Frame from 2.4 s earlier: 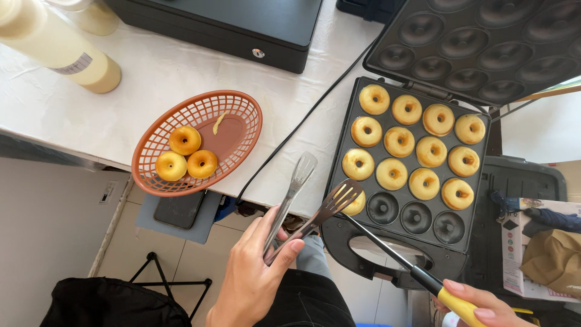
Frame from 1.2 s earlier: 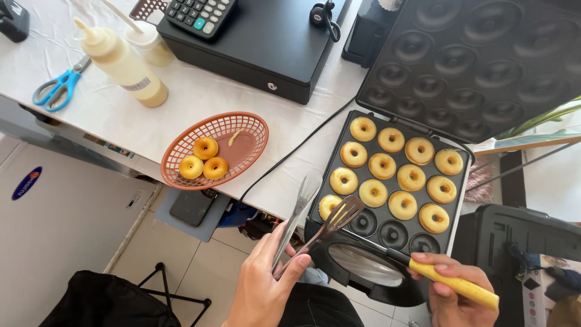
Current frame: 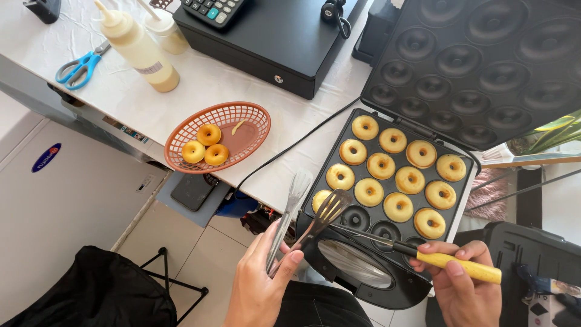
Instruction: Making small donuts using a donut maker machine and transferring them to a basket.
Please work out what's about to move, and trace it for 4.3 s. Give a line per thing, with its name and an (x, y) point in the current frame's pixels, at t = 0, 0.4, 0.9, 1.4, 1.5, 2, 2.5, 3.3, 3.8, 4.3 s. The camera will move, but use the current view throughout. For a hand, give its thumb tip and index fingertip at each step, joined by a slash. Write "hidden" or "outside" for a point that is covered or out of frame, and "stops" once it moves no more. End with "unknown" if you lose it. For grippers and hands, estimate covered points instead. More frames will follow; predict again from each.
metal tongs: (298, 225) (300, 223) (301, 222) (296, 223) (297, 224) (293, 223) (292, 218) (287, 203) (276, 198) (266, 197)
yellow-handled knife: (410, 250) (415, 251) (409, 252) (406, 251) (403, 250) (403, 250) (400, 256) (403, 259) (409, 222) (415, 214)
left hand: (301, 249)/(284, 219) (303, 246)/(286, 215) (302, 247)/(287, 217) (298, 248)/(282, 219) (299, 248)/(283, 218) (296, 247)/(281, 216) (294, 243)/(280, 211) (285, 228)/(275, 196) (273, 222)/(265, 194) (264, 218)/(254, 192)
right hand: (455, 262)/(460, 259) (458, 263)/(463, 266) (449, 263)/(456, 264) (447, 260)/(452, 262) (443, 259)/(448, 258) (444, 258)/(447, 257) (440, 269)/(442, 266) (450, 281)/(446, 278) (457, 233)/(445, 232) (468, 211)/(454, 217)

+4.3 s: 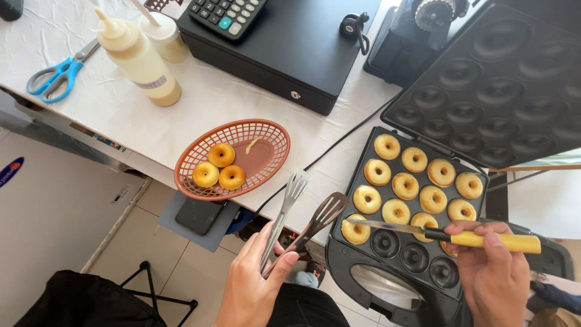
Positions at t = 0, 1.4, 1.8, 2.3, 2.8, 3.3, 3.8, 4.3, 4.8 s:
metal tongs: (292, 225) (323, 234) (329, 232) (325, 226) (316, 225) (314, 227) (311, 226) stops
yellow-handled knife: (438, 234) (431, 287) (408, 300) (392, 309) (389, 311) (399, 310) (429, 302) (445, 258) (443, 251)
left hand: (294, 251)/(276, 218) (320, 259)/(303, 223) (323, 259)/(309, 221) (314, 249)/(309, 218) (305, 247)/(300, 220) stops
right hand: (493, 233)/(479, 239) outside/(469, 312) outside/(430, 322) outside outside outside outside/(456, 319) (503, 256)/(468, 253) (500, 245)/(465, 245)

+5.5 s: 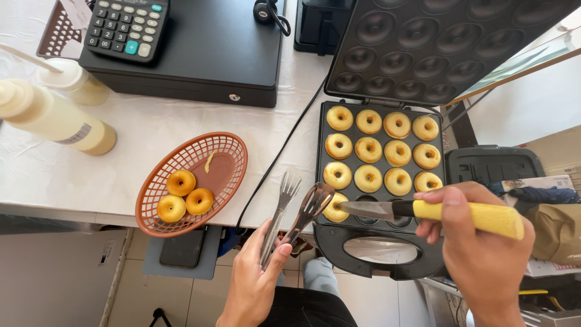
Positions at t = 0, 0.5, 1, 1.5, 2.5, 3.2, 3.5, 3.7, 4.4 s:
metal tongs: (288, 220) (278, 221) (277, 219) (276, 221) (312, 232) (302, 229) stops
yellow-handled knife: (413, 209) (393, 218) (381, 230) (414, 226) (460, 241) (422, 237) (424, 236) (425, 233) (416, 227)
left hand: (288, 244)/(274, 219) (280, 244)/(265, 221) (278, 244)/(263, 220) (279, 247)/(263, 223) (316, 261)/(294, 231) (307, 258)/(285, 231) stops
right hand: (451, 190)/(431, 198) (415, 204)/(405, 207) (387, 230)/(387, 226) (451, 222)/(440, 219) (497, 232)/(486, 241) (447, 223)/(436, 229) (452, 224)/(440, 229) (452, 220)/(441, 227) (439, 211)/(430, 220)

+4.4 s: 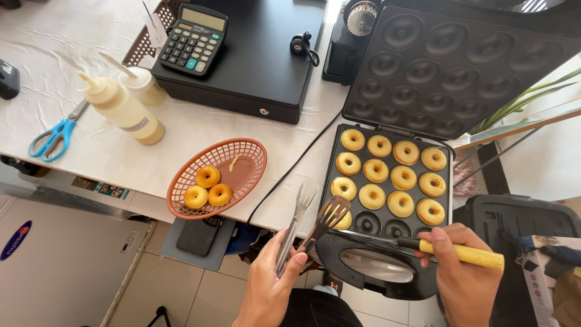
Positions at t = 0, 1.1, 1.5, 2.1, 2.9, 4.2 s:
yellow-handled knife: (414, 243) (408, 252) (409, 258) (411, 260) (407, 248) (406, 246)
left hand: (304, 254)/(290, 229) (299, 252)/(285, 228) (302, 253)/(286, 228) (300, 254)/(286, 229) (303, 252)/(290, 228) (311, 251)/(305, 232)
right hand: (437, 231)/(428, 239) (429, 240)/(421, 247) (439, 253)/(426, 259) (438, 254)/(427, 261) (423, 246)/(428, 247) (416, 257)/(440, 250)

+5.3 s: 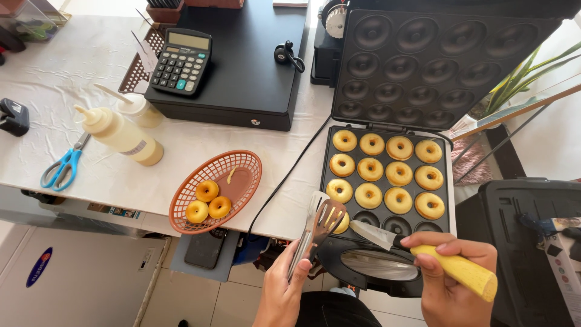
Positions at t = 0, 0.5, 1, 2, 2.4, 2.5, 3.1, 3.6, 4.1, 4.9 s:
metal tongs: (309, 233) (308, 235) (298, 240) (294, 240) (282, 238) (280, 237) (214, 226) (208, 223) (207, 229) (188, 238)
yellow-handled knife: (409, 245) (395, 244) (402, 244) (366, 240) (381, 239) (374, 242) (310, 226) (256, 240) (250, 234) (271, 218)
mini donut: (337, 221) (337, 221) (329, 216) (307, 213) (299, 209) (298, 207) (227, 201) (224, 199) (222, 206) (227, 207)
left hand: (307, 258)/(304, 238) (306, 259)/(301, 239) (294, 260)/(290, 241) (286, 260)/(288, 243) (269, 259)/(291, 247) (266, 260)/(290, 247) (203, 253)/(227, 239) (197, 247)/(221, 240) (194, 256)/(214, 252) (177, 259)/(188, 251)
right hand: (424, 254)/(448, 248) (402, 253)/(421, 244) (420, 253)/(442, 246) (376, 249)/(395, 240) (405, 242)/(422, 235) (398, 243)/(414, 236) (327, 238)/(336, 226) (270, 258)/(270, 248) (259, 253)/(259, 245) (287, 218)/(291, 213)

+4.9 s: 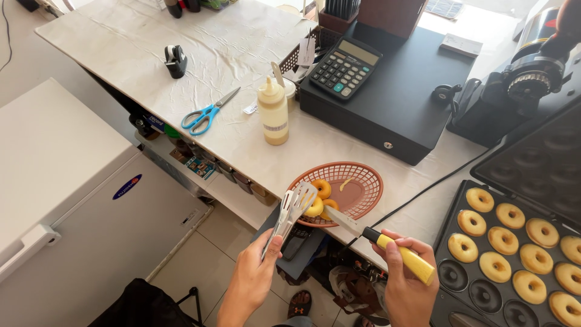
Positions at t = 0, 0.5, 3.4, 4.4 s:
metal tongs: (287, 220) (292, 217) hidden (498, 304)
yellow-handled knife: (374, 236) (377, 223) outside (572, 309)
mini donut: (312, 206) (316, 199) (311, 194) (311, 194)
right hand: (393, 244)/(397, 241) (394, 233)/(401, 228) outside outside

